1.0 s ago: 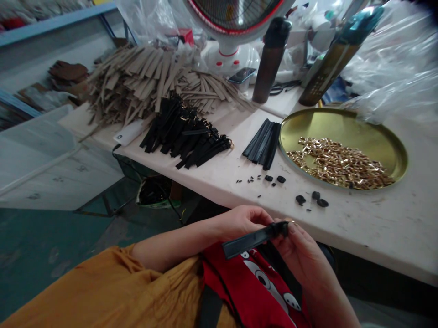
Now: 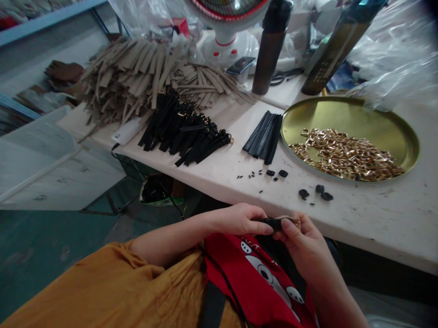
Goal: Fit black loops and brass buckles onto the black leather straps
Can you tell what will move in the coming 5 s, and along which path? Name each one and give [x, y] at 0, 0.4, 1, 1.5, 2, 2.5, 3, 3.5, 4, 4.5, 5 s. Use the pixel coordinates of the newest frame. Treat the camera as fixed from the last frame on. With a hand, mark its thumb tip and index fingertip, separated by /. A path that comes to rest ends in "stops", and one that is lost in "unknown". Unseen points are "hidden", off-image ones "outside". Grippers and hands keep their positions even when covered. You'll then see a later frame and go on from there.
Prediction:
black leather strap with brass buckle: [272, 224] [273, 225] [273, 226] [267, 234] [265, 232] [264, 234] [264, 242] [264, 239] [262, 237] [261, 242] [260, 248]
left hand: [272, 233]/[267, 232] [275, 233]/[267, 233] [275, 233]/[264, 235] [264, 233]/[267, 238] [261, 235]/[273, 228] [262, 233]/[257, 238] [260, 243]/[259, 249] [263, 244]/[256, 246] [263, 243]/[254, 241] [262, 251]/[255, 251] [259, 254]/[250, 258]
right hand: [283, 221]/[287, 220] [281, 222]/[281, 220] [277, 226]/[283, 226] [270, 232]/[270, 235] [270, 228]/[271, 231] [270, 230]/[271, 234] [270, 240]/[269, 244] [270, 236]/[270, 239] [268, 232]/[268, 236] [266, 241]/[268, 241] [266, 249]/[263, 244]

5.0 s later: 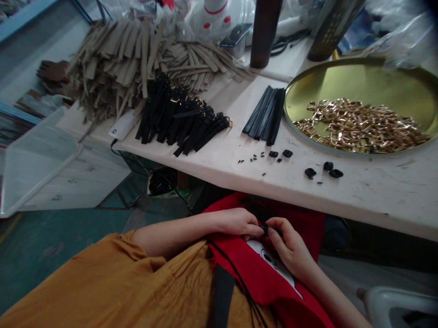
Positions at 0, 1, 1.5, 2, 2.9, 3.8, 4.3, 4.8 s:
black leather strap with brass buckle: [264, 230] [259, 227] [257, 204] [210, 135] [214, 139] stops
black leather strap: hidden hidden hidden hidden [250, 113] [303, 157] [262, 185] [259, 183]
left hand: [263, 235]/[254, 240] [263, 239]/[253, 241] [248, 204]/[244, 211] [204, 127]/[201, 118] [250, 130]/[246, 127] [257, 179]/[250, 177] [282, 178]/[293, 176] [272, 176]/[284, 171]
right hand: [270, 230]/[267, 226] [264, 231]/[257, 224] [248, 207]/[245, 199] [270, 173]/[265, 167] [277, 175]/[272, 171] [337, 154]/[318, 157] [324, 165]/[318, 167] [306, 165]/[311, 163]

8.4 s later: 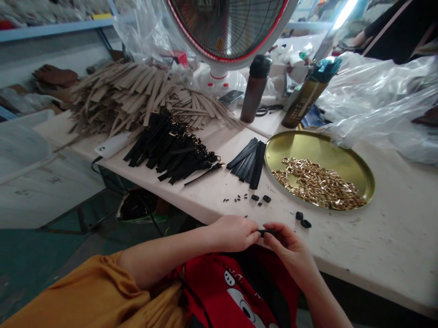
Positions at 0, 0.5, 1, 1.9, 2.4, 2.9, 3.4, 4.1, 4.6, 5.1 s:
black leather strap: [257, 233] [247, 210] [255, 211] [255, 222] [259, 225] [265, 228] [266, 218] [250, 194] [261, 210] [259, 221]
black leather loop: [265, 232] [271, 196] [270, 198] stops
black leather loop: [267, 199] [265, 199] [267, 206] [266, 220] [266, 224] [270, 226] hidden hidden hidden hidden
brass buckle: hidden hidden hidden hidden hidden hidden hidden [284, 179] [269, 219] [267, 230]
left hand: [258, 236]/[252, 239] [245, 214]/[244, 221] [254, 215]/[256, 222] [252, 226]/[252, 232] [259, 229]/[261, 230] [265, 231]/[260, 237] [262, 218]/[263, 204] [251, 197]/[252, 201] [269, 222]/[261, 222] [266, 232]/[261, 234]
right hand: [266, 235]/[264, 229] [269, 198]/[271, 194] [271, 205]/[268, 198] [268, 219]/[261, 209] [270, 225]/[265, 216] [273, 227]/[272, 222] [263, 221]/[258, 218] [282, 182]/[286, 184] [267, 225]/[265, 225] [263, 235]/[262, 223]

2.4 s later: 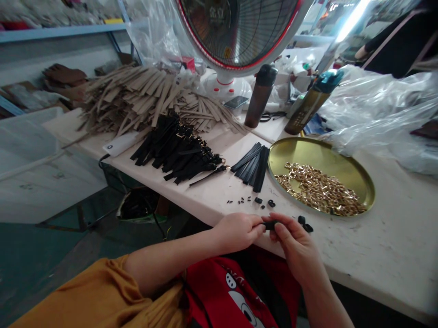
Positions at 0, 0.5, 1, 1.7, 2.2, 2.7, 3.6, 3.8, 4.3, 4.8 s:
black leather strap: [264, 225] [270, 229] [271, 218] [256, 195] [267, 211] [264, 221] [270, 227] [267, 230] stops
brass buckle: hidden hidden hidden [288, 182] [275, 219] [272, 230] [263, 224] [261, 227] [263, 235] [268, 235]
left hand: [264, 229]/[266, 231] [270, 231]/[265, 238] [268, 218]/[268, 206] [257, 197]/[257, 202] [276, 222]/[266, 222] [272, 232]/[266, 234] [268, 233]/[265, 233] [268, 234]/[262, 236] [267, 236]/[260, 239] [269, 236]/[264, 239]
right hand: [275, 225]/[270, 217] [278, 227]/[277, 222] [268, 221]/[263, 218] [286, 185]/[290, 187] [273, 225]/[271, 225] [269, 235]/[268, 223] [268, 226]/[263, 220] [270, 227]/[261, 223] [270, 228]/[261, 228] [274, 227]/[266, 223]

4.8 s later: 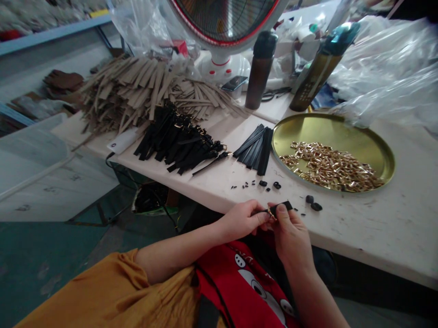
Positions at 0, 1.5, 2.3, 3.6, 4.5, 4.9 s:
black leather strap: [272, 211] [267, 214] [268, 213] [249, 229] [269, 215] [268, 216]
brass buckle: [272, 215] [268, 215] [264, 215] [260, 218] stops
left hand: [272, 215]/[268, 219] [262, 225]/[267, 225] [261, 219]/[263, 218] [256, 223]/[258, 219] [264, 216]/[260, 218] [262, 216]/[259, 218]
right hand: [278, 206]/[270, 204] [271, 214]/[269, 208] [269, 215]/[269, 209] [266, 216]/[267, 211] [269, 217]/[267, 217] [272, 216]/[269, 216]

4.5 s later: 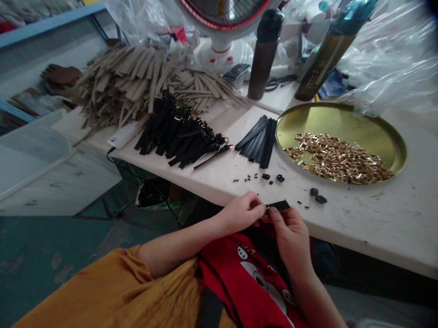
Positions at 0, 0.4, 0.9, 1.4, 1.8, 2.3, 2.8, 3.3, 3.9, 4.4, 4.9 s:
black leather strap: [271, 208] [270, 208] [270, 208] [271, 212] [269, 205] [258, 177] [255, 176] [255, 178] [264, 190] [264, 196] [263, 188]
black leather loop: [280, 178] [280, 178] [280, 178] [280, 178] [280, 178] [280, 178] [280, 178] [278, 177] [282, 190] [278, 191] [276, 188]
left hand: [267, 209]/[262, 211] [264, 208]/[261, 211] [267, 213]/[262, 215] [271, 220]/[260, 220] [271, 212]/[268, 199] [260, 181]/[259, 184] [255, 176]/[255, 182] [255, 181]/[255, 185] [266, 191]/[264, 196] [262, 198]/[261, 202] [264, 191]/[262, 195]
right hand: [271, 210]/[270, 210] [274, 209]/[271, 208] [270, 211]/[267, 209] [267, 215]/[264, 213] [271, 206]/[269, 207] [333, 171]/[332, 168] [298, 162]/[301, 161] [277, 174]/[278, 174] [287, 187]/[281, 180] [279, 190]/[280, 188] [279, 188]/[280, 186]

